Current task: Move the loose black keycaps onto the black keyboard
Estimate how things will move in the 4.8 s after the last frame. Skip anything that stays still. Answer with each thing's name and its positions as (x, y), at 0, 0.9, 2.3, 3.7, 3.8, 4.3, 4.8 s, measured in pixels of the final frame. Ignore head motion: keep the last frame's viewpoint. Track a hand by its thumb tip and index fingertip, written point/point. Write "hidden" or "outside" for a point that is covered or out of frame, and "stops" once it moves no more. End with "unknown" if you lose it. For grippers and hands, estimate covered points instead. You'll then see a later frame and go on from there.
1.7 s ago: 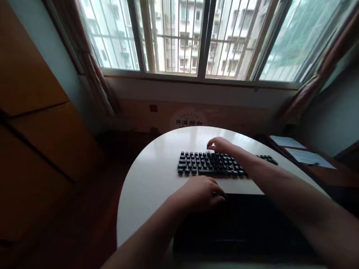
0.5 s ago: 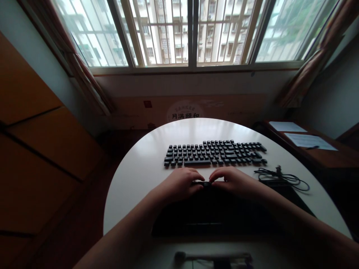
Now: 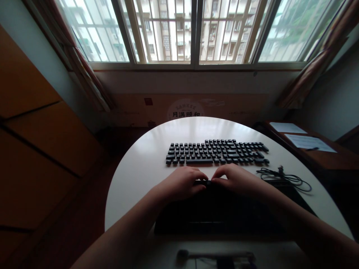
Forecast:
black keycap: (206, 140) (206, 140) (206, 140) (205, 130) (207, 124) (222, 162) (220, 182)
left hand: (203, 189)/(209, 182) (203, 189)/(210, 182) (209, 196)/(215, 187) (209, 197)/(215, 184) (209, 196)/(215, 184) (208, 190)/(212, 179) (208, 187)/(211, 183)
right hand: (213, 181)/(211, 184) (213, 181)/(210, 179) (215, 150)/(213, 151) (206, 131)/(204, 130) (208, 124)/(206, 123) (225, 166)/(220, 162) (224, 184)/(217, 182)

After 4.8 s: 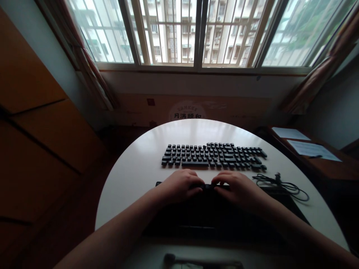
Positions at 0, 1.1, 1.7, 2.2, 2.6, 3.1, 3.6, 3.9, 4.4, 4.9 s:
black keycap: (208, 144) (208, 144) (208, 144) (208, 144) (208, 144) (208, 144) (206, 143) (206, 142) (207, 144) (222, 184)
left hand: (201, 192)/(205, 188) (201, 193)/(207, 184) (211, 210)/(218, 185) (209, 213)/(217, 186) (209, 212)/(215, 187) (206, 212)/(213, 186) (205, 214)/(213, 186) (204, 213)/(214, 188) (200, 206)/(207, 182) (194, 188)/(202, 188)
right hand: (217, 189)/(211, 186) (215, 190)/(211, 188) (224, 169)/(219, 168) (221, 170)/(217, 169) (216, 148)/(214, 149) (210, 143)/(208, 141) (206, 142)/(207, 139) (206, 141)/(207, 139) (209, 147)/(207, 144) (225, 188)/(219, 185)

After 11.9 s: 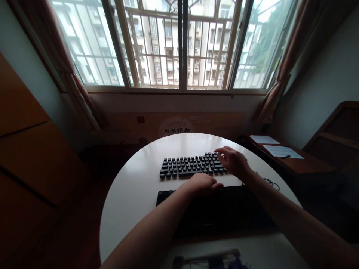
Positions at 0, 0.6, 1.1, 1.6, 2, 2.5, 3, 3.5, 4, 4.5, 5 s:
black keycap: (206, 154) (207, 154) (212, 154) (218, 154) (225, 188) stops
left hand: (223, 187)/(212, 191) (223, 187)/(213, 190) (223, 187)/(214, 190) (222, 188)/(214, 190) (224, 197)/(215, 189) (224, 198)/(215, 190) (225, 198)/(216, 190) (225, 198)/(216, 189) (225, 198)/(215, 189) (225, 196)/(215, 190) (223, 184)/(214, 188)
right hand: (219, 155)/(215, 152) (206, 152)/(207, 150) unknown

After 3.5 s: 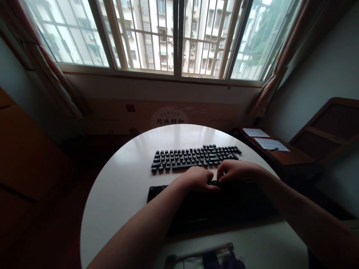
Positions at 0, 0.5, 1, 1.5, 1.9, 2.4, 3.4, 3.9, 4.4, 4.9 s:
black keycap: (204, 146) (204, 146) (204, 146) (204, 146) (204, 146) (204, 146) (204, 147) (216, 148) (224, 181) (223, 181)
left hand: (220, 193)/(210, 184) (220, 192)/(210, 184) (219, 191)/(209, 184) (218, 178)/(209, 183) (220, 175)/(208, 183) (222, 179)/(208, 183) (219, 178)/(210, 183) stops
right hand: (220, 184)/(219, 183) (221, 183)/(219, 183) (220, 182)/(218, 184) (219, 182)/(220, 180) (224, 152)/(225, 157) (221, 147)/(219, 148) (202, 146)/(203, 144) (215, 149)/(213, 148) (228, 181)/(223, 182) (226, 181)/(221, 182)

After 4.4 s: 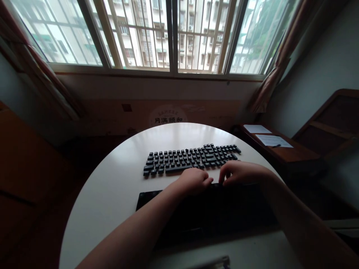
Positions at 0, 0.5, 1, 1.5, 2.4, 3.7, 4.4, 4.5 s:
left hand: (213, 180)/(205, 186) (213, 180)/(205, 186) (212, 180)/(205, 186) (212, 180)/(204, 186) (210, 182)/(217, 178) (209, 185)/(220, 188) stops
right hand: (224, 185)/(219, 185) (222, 184)/(218, 185) (222, 184)/(220, 186) (222, 183)/(220, 185) (219, 156)/(223, 158) (206, 142)/(204, 141) (208, 145)/(203, 145) (207, 144)/(202, 144)

